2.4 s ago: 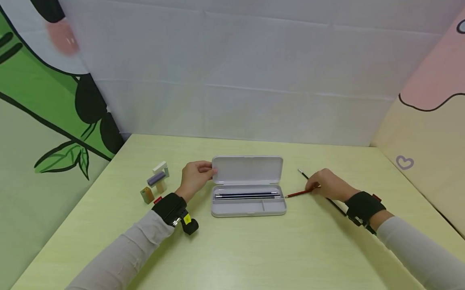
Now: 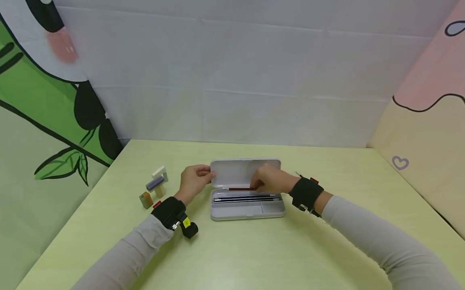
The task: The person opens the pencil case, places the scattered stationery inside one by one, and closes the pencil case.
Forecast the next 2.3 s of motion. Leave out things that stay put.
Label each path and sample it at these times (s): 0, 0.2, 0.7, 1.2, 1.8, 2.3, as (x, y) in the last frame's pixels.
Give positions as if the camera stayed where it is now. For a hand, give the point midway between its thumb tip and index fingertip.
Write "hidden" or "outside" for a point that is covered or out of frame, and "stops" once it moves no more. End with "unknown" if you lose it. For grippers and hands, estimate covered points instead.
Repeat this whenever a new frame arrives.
red pencil: (254, 189) (249, 190) (245, 192) stops
right hand: (246, 191) (242, 192) (236, 193) stops

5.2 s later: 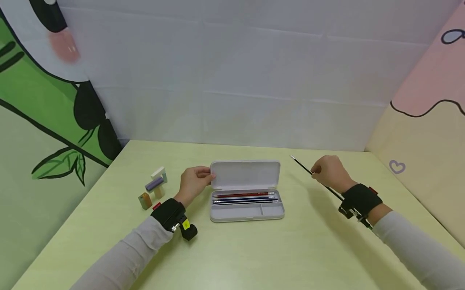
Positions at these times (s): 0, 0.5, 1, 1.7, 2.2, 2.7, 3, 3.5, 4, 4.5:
black pencil: (315, 176) (294, 167) (267, 174) (247, 190) (245, 195) stops
right hand: (304, 175) (283, 167) (258, 173) (241, 188) (236, 194) (236, 194) (236, 195) (250, 169) (269, 171) (268, 173)

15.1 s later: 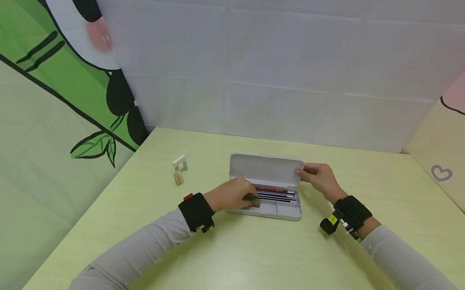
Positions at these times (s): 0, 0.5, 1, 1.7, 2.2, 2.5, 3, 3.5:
left hand: (248, 202) (239, 202) (238, 203) (241, 200) unknown

